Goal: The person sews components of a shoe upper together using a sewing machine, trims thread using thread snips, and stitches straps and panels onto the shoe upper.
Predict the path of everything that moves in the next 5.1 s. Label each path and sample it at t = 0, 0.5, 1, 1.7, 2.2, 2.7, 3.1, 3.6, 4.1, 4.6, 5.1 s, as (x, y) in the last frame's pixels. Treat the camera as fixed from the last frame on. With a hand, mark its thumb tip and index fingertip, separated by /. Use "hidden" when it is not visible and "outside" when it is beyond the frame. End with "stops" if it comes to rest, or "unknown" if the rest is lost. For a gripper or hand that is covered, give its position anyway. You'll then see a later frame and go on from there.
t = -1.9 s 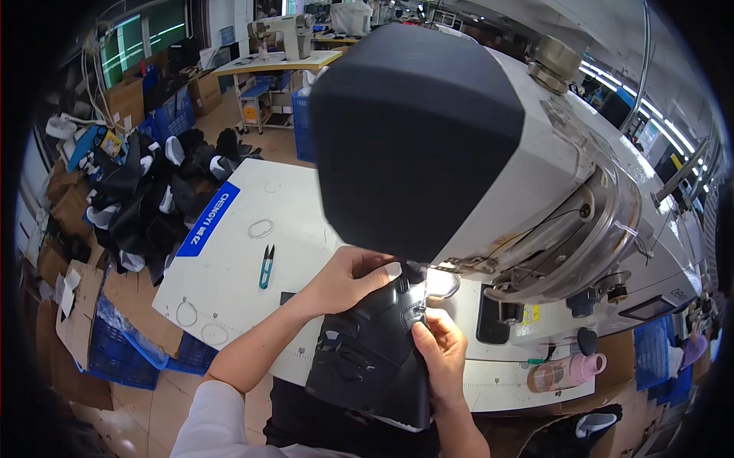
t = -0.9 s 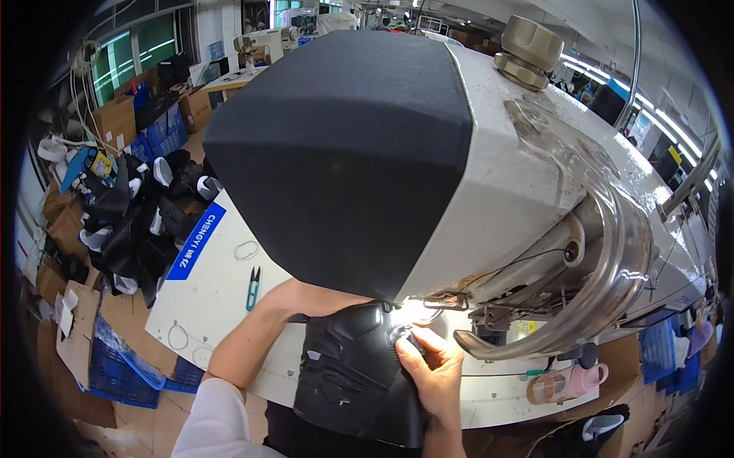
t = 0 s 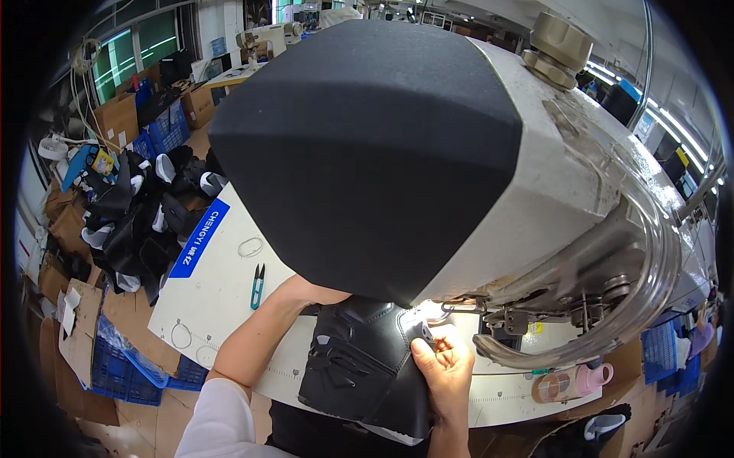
black shoe upper with white lining: (367, 364) (374, 361) (384, 366) (370, 358) (362, 351) (358, 343) (356, 339) (353, 343) (366, 352) (380, 347) (370, 350)
left hand: (359, 256)/(376, 245) (362, 261)/(369, 246) (368, 284)/(376, 276) (343, 265)/(351, 256) (274, 350)/(286, 323) (368, 369)/(346, 311) (348, 347)/(347, 302) (340, 329)/(342, 281) (373, 379)/(358, 340) (399, 384)/(374, 351) (379, 364)/(367, 326)
right hand: (418, 348)/(425, 336) (422, 336)/(432, 322) (435, 339)/(443, 322) (414, 333)/(428, 319) (407, 328)/(420, 330) (406, 343)/(420, 337) (402, 342)/(422, 331) (395, 336)/(412, 333) (417, 347)/(428, 327) (438, 337)/(445, 320) (427, 338)/(436, 320)

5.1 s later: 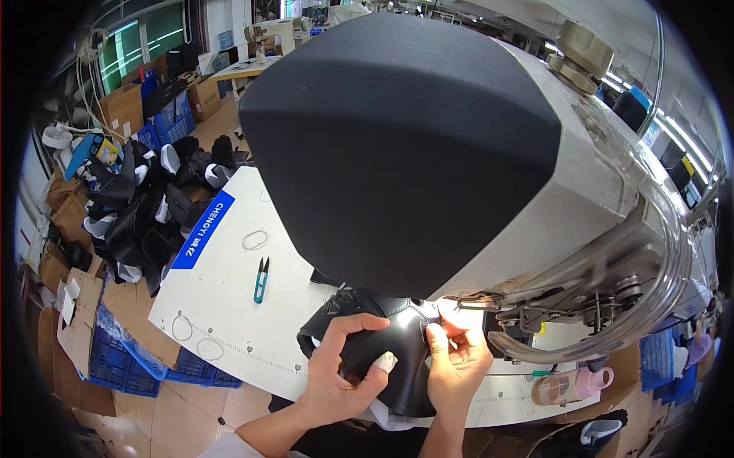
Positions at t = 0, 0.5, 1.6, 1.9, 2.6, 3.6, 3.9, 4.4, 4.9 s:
black shoe upper with white lining: (376, 346) (369, 344) (363, 335) (353, 333) (369, 336) (370, 377) (381, 367) (375, 363) (374, 360)
left hand: (385, 361)/(375, 321) (364, 324)/(371, 284) (368, 291)/(369, 273) (365, 285)/(368, 274) (365, 295)/(362, 262) (394, 329)/(395, 317) (419, 326)/(391, 299) (419, 317)/(389, 300) (397, 312)/(392, 294)
right hand: (433, 336)/(443, 318) (421, 328)/(438, 313) (390, 344)/(435, 314) (385, 335)/(437, 306) (401, 341)/(437, 313) (385, 349)/(379, 353) (407, 365)/(413, 387) (398, 361)/(403, 382) (400, 358)/(403, 380)

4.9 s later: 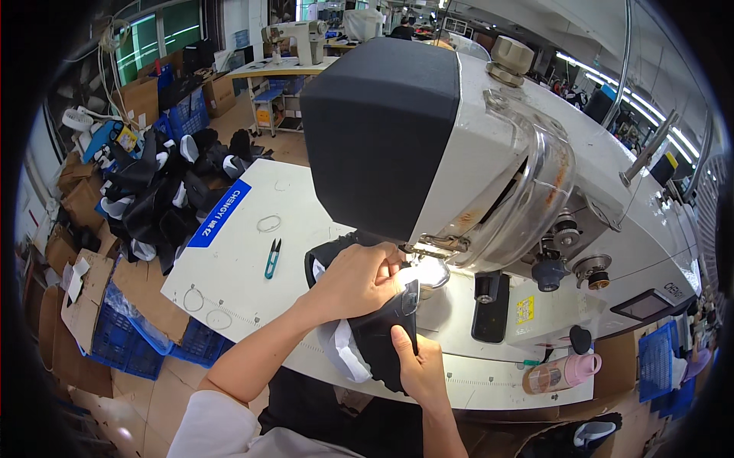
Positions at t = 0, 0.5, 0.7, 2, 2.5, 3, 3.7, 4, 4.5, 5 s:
black shoe upper with white lining: (373, 330) (375, 324) (371, 319) (378, 342) (384, 339) (385, 332) (382, 315) (393, 310) (399, 312) (402, 315)
left hand: (395, 284)/(392, 270) (395, 278)/(395, 266) (398, 269)/(399, 255) (402, 298)/(384, 295) (404, 288)/(387, 286) (403, 284)/(394, 272) (404, 272)/(397, 266) (389, 321)/(383, 294) (392, 333)/(395, 310) (388, 324)/(396, 298)
right hand: (397, 329)/(398, 353) (400, 329)/(399, 355) (393, 326)/(393, 350) (408, 322)/(396, 343) (412, 320)/(394, 330) (417, 316)/(405, 314) (419, 298)/(394, 307) (421, 301)/(399, 303) (429, 300)/(410, 301) (430, 298)/(411, 296)

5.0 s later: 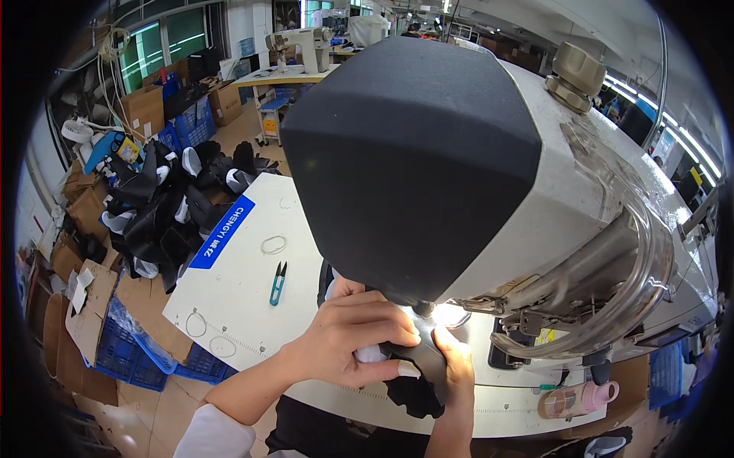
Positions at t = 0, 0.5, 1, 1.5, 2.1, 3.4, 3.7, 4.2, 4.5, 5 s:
black shoe upper with white lining: (415, 353) (415, 345) (410, 353) (305, 300) (382, 367) (388, 350) (375, 339) (371, 352) stops
left hand: (400, 366)/(410, 339) (394, 354)/(409, 330) (391, 365)/(408, 350) (224, 286)/(240, 282) (353, 322)/(327, 314) (389, 268)/(397, 258) (396, 246)/(407, 232) (418, 323)/(401, 308) (423, 327)/(411, 307) (428, 313)/(399, 312)
right hand: (445, 332)/(425, 328) (444, 327)/(429, 319) (439, 325)/(418, 323) (321, 357)/(349, 324) (388, 392)/(416, 390) (426, 339)/(436, 332) (420, 330)/(426, 337) (409, 348)/(412, 341) (413, 343)/(413, 344) (418, 342)/(417, 339)

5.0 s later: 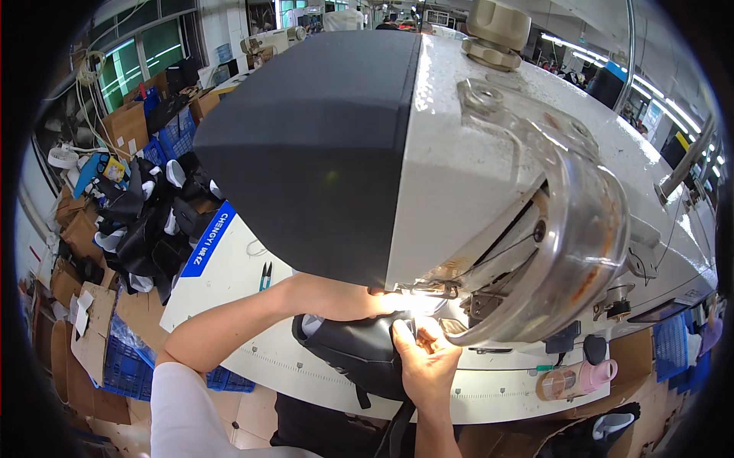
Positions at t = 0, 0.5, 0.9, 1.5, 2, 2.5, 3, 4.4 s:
black shoe upper with white lining: (358, 343) (359, 344) (348, 335) (360, 328) (369, 351) (368, 344) (364, 334) (362, 319)
left hand: (405, 301)/(377, 302) (405, 299)/(391, 291) (393, 295)/(379, 297) (357, 298)/(351, 286) (399, 317)/(376, 307) (392, 314)/(380, 309) (393, 303)/(392, 290) (414, 272)/(410, 253)
right hand: (401, 331)/(400, 328) (404, 328)/(404, 323) (396, 327)/(400, 321) (397, 351)/(406, 341) (391, 366)/(405, 355) (394, 362)/(404, 348) (397, 347)/(406, 335) (393, 329)/(405, 327)

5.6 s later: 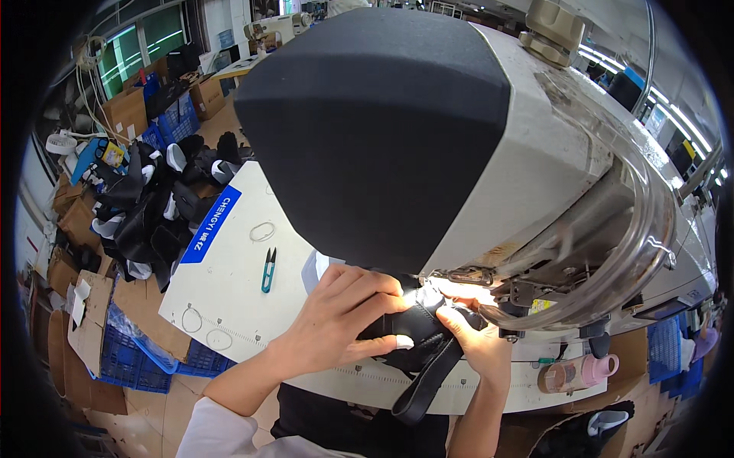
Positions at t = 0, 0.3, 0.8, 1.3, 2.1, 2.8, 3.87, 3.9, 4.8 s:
black shoe upper with white lining: (407, 323) (397, 318) (387, 302) (393, 303) (391, 310) (389, 315) (393, 302) (390, 298) (388, 298)
left hand: (397, 343)/(395, 308) (383, 323)/(394, 290) (434, 399)/(444, 344) (416, 351)/(436, 334) (368, 333)/(405, 322) (374, 338)/(410, 318) (395, 335)/(430, 317) (391, 336)/(428, 318) (363, 309)/(398, 299)
right hand: (447, 312)/(456, 290) (438, 313)/(448, 296) (471, 302)/(462, 298) (456, 278)/(441, 275) (443, 279)/(451, 277) (445, 276)/(442, 279) (447, 290)/(445, 286) (447, 289)/(445, 284) (445, 293)/(451, 292)

